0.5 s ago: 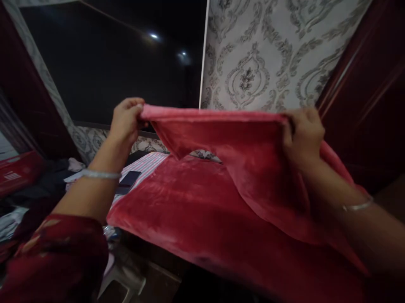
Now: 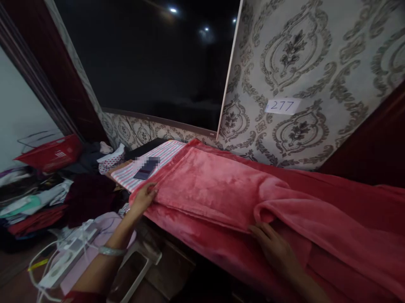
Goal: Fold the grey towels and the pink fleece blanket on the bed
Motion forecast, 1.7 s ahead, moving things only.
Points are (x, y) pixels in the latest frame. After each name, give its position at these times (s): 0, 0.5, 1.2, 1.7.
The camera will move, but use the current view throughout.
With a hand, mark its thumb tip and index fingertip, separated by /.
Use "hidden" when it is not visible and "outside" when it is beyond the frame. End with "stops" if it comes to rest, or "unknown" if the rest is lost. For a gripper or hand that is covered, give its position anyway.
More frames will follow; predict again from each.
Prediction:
pink fleece blanket: (278, 215) (266, 206) (215, 191) (202, 190)
left hand: (161, 183)/(158, 183) (157, 194)/(154, 192) (158, 198)/(154, 195) (142, 188)/(137, 185)
right hand: (263, 238)/(247, 229) (230, 186)/(225, 183) (197, 154)/(197, 156) (190, 152)/(191, 153)

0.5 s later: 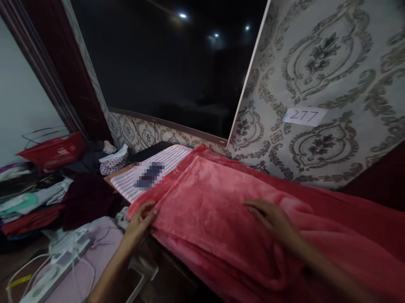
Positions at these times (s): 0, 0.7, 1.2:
pink fleece blanket: (291, 236) (225, 207) (210, 204)
left hand: (160, 209)/(156, 204) (160, 213)/(157, 207) (143, 198)/(138, 194)
right hand: (245, 204)/(238, 199) (204, 161)/(204, 163) (196, 158)/(197, 159)

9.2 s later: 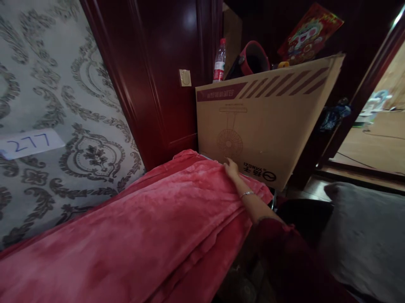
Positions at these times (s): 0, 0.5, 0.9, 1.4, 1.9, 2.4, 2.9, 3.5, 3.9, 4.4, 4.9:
pink fleece blanket: (120, 240) (140, 232) (154, 227) (154, 218) (153, 228) (145, 218) (145, 219) (126, 224) (129, 222) (132, 220) (133, 222)

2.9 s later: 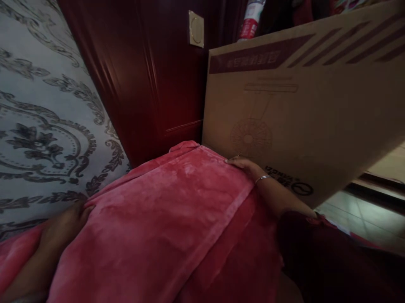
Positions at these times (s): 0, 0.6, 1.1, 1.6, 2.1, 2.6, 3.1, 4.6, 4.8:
pink fleece blanket: (123, 244) (84, 268) (92, 261) (94, 265) (97, 266) (91, 270) (70, 299) (92, 283) (94, 281)
left hand: (90, 203)/(87, 206) (197, 214)/(196, 193) (200, 221)/(200, 203) (201, 222)/(203, 200) (200, 221)/(200, 200) (201, 221)/(202, 202) (202, 221)/(204, 199) (194, 262)/(205, 258) (194, 261)/(206, 255)
right hand: (224, 162)/(226, 166) (226, 176)/(222, 172) (242, 174)/(244, 176) (237, 173)/(231, 167) (237, 167)/(236, 172) (248, 175)/(246, 176) (229, 205)/(221, 187) (255, 192)/(250, 181) (256, 191)/(252, 180)

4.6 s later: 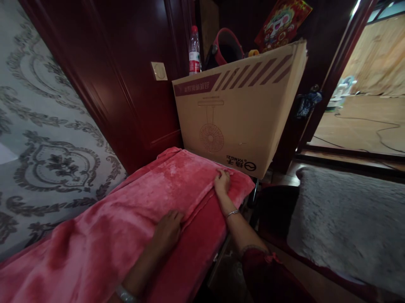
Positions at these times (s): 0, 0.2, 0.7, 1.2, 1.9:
pink fleece blanket: (111, 240) (112, 238) (111, 236) (104, 246) (92, 255)
right hand: (218, 177)/(216, 170) (219, 176)/(218, 169) (223, 177)/(224, 169) (223, 176)/(225, 169) (225, 169)/(225, 164)

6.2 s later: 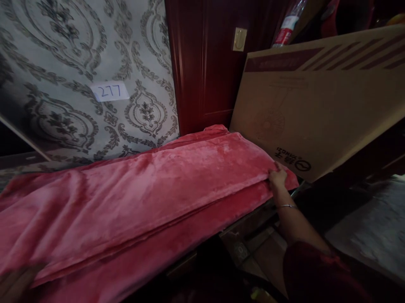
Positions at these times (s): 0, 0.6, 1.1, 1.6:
pink fleece blanket: (120, 202) (132, 194) (143, 186) (164, 179)
right hand: (269, 169)/(274, 161) (274, 167)/(278, 157) (243, 165)/(238, 160) (238, 141)/(235, 137)

